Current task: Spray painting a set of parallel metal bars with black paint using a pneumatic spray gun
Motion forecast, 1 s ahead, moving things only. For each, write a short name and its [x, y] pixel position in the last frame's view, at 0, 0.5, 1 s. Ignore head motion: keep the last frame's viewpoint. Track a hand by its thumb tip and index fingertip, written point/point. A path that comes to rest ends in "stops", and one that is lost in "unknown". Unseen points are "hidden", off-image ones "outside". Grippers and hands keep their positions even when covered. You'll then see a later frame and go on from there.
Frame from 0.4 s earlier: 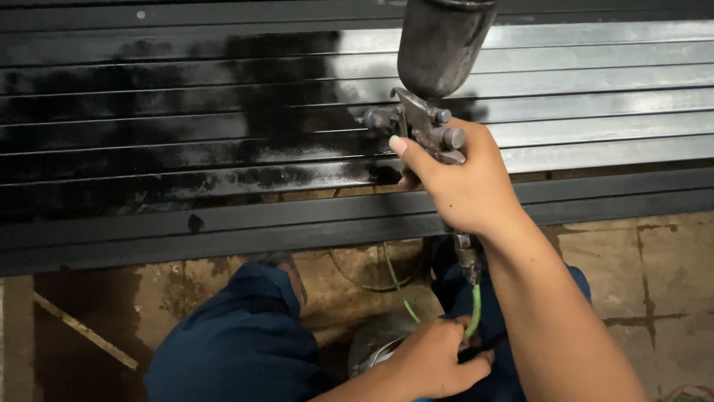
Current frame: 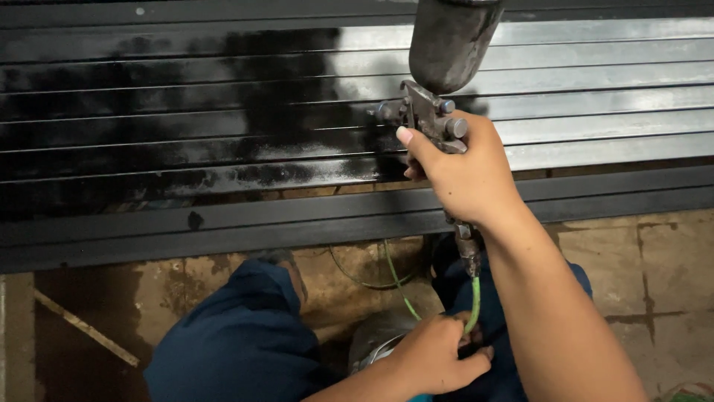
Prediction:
metal pneumatic spray gun: [437, 108] [467, 105] [497, 105]
green air hose: [472, 320] [481, 319] [490, 321]
left hand: [493, 352]/[461, 351] [496, 354]/[477, 351] [505, 357]/[483, 353]
right hand: [403, 128]/[413, 149] [431, 123]/[439, 142] [462, 122]/[470, 151]

